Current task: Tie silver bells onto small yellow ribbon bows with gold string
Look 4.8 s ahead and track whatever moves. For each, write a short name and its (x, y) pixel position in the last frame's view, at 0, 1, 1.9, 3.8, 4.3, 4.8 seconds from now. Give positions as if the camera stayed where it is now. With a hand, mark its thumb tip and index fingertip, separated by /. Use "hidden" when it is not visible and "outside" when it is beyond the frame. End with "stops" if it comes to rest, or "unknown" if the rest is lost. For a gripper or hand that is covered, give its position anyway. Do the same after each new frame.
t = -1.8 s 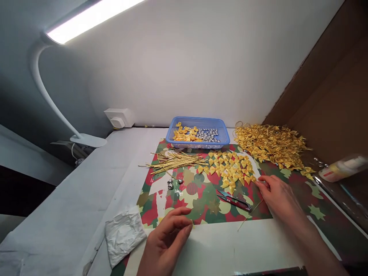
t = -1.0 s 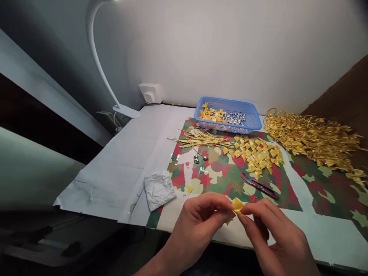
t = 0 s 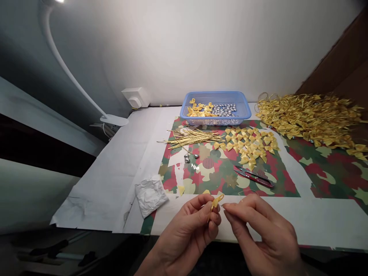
small yellow ribbon bow: (217, 202) (222, 217) (223, 221) (214, 190) stops
small silver bell: (196, 156) (196, 156) (196, 156) hidden (216, 177) (216, 196)
needle with thin thread: (222, 206) hidden hidden hidden (232, 196) (220, 201)
left hand: (216, 208)/(211, 199) (222, 212)/(227, 215) (225, 214)/(229, 220) (192, 160)/(200, 161) (214, 174)/(216, 175) (218, 198)/(215, 191)
right hand: (233, 214)/(223, 210) (235, 215)/(227, 221) (236, 218)/(229, 224) unknown

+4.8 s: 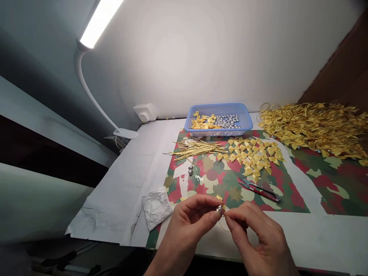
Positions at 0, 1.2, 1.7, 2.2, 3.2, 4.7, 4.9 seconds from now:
small yellow ribbon bow: (219, 199) (219, 204) (220, 207) (224, 204) (226, 212) (227, 216) (227, 217)
needle with thin thread: (225, 215) (245, 219) (240, 219) (237, 219) hidden hidden hidden
left hand: (223, 212)/(220, 204) (214, 216)/(221, 205) (214, 216)/(219, 204) (218, 207)/(220, 209) (227, 216)/(226, 216) (226, 217)/(226, 217) (224, 219)/(226, 220)
right hand: (231, 218)/(226, 227) (299, 212)/(296, 209) unknown

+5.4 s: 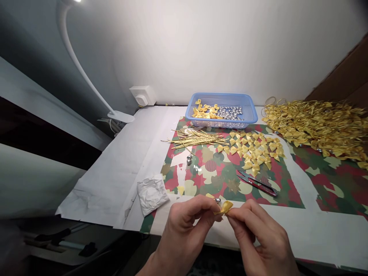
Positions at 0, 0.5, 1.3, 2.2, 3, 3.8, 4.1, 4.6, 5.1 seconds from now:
small yellow ribbon bow: (225, 208) (228, 206) (227, 206) (228, 206) (226, 236) (219, 237) (222, 232) (224, 218) (220, 213)
small silver bell: (218, 201) (218, 200) (219, 199) (217, 201) hidden (216, 245) (219, 236) (224, 223) (218, 217)
needle with thin thread: hidden hidden hidden hidden (220, 210) (235, 188) hidden hidden hidden
left hand: (218, 211)/(223, 219) (218, 211)/(227, 213) (215, 211)/(227, 216) (217, 213)/(232, 217) (225, 229)/(225, 228) (218, 233)/(221, 224) (216, 226)/(226, 232) (227, 226)/(228, 209) (225, 222)/(223, 210)
right hand: (236, 218)/(227, 223) (233, 214)/(225, 216) (236, 221)/(228, 227) (234, 213)/(232, 205) (215, 185)/(225, 195) (248, 172)/(252, 168) (229, 223)/(232, 243) (230, 203)/(235, 230) (230, 199)/(228, 215)

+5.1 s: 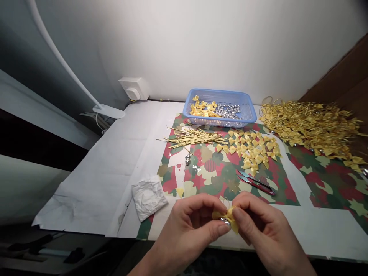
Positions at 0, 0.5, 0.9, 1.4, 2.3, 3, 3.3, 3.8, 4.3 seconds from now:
small yellow ribbon bow: (228, 219) (228, 237) (233, 238) (225, 218) (216, 201) stops
small silver bell: (225, 222) (222, 237) (226, 240) (224, 224) (215, 207) stops
piece of gold string: hidden hidden hidden hidden hidden hidden (180, 138) (239, 221) (215, 217)
left hand: (233, 227)/(232, 215) (231, 244)/(225, 228) (231, 240)/(231, 192) (223, 216)/(223, 208) (183, 160)/(188, 159) (189, 146)/(187, 140) (189, 144)/(194, 147) (230, 231)/(231, 237) (209, 209)/(201, 201)
right hand: (236, 202)/(234, 218) (265, 171)/(262, 167) (239, 224)/(225, 217) (232, 209)/(236, 227) (246, 194)/(236, 185) (252, 196)/(241, 190) (257, 194)/(240, 192) (242, 190)/(226, 192) (241, 205)/(230, 195)

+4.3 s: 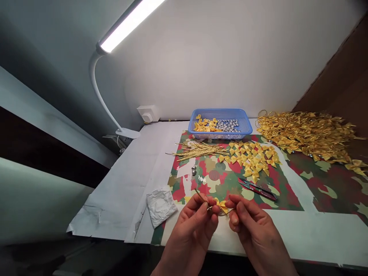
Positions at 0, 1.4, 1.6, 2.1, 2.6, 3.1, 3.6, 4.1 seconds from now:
piece of gold string: (219, 214) hidden hidden (229, 235) (231, 232) (233, 229) (234, 233) (233, 236)
left hand: (212, 205)/(206, 200) (234, 230)/(244, 232) (233, 226)/(243, 237) (234, 225)/(241, 243) (233, 226)/(238, 240) (236, 232)/(241, 242) (234, 238)/(239, 249) (236, 239)/(241, 252)
right hand: (240, 203)/(232, 197) (234, 232)/(222, 216) (236, 234)/(223, 217) (236, 231)/(224, 216) (238, 232)/(222, 215) (234, 218)/(236, 234) (237, 221)/(243, 235) (235, 228)/(244, 245)

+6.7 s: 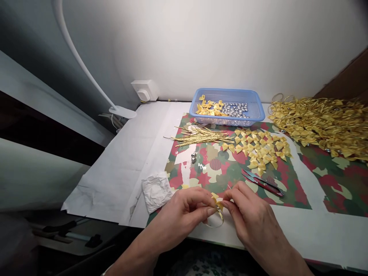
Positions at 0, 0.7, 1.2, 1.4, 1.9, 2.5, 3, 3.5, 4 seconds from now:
small yellow ribbon bow: (218, 202) (224, 216) (221, 216) (221, 216) (221, 215) (219, 215) (220, 207) (221, 199) (227, 203)
small silver bell: hidden (223, 225) (221, 229) (220, 229) (221, 226) (218, 226) (218, 217) (222, 210) (229, 216)
piece of gold string: (217, 224) (223, 228) hidden hidden hidden (221, 231) (222, 228) (222, 225) (223, 223)
needle with thin thread: (229, 187) hidden hidden hidden hidden hidden hidden outside (234, 217)
left hand: (217, 209)/(221, 220) (224, 219)/(231, 229) (221, 232)/(230, 234) (221, 230)/(228, 235) (218, 224)/(221, 231) (219, 218)/(217, 220) (219, 209)/(216, 214) (220, 206)/(209, 206) (227, 211)/(216, 211)
right hand: (229, 199)/(223, 206) (235, 221)/(224, 225) (235, 222)/(230, 236) (236, 223)/(229, 240) (236, 220)/(229, 237) (233, 219)/(224, 232) (268, 187)/(278, 143) outside (247, 229)/(236, 222)

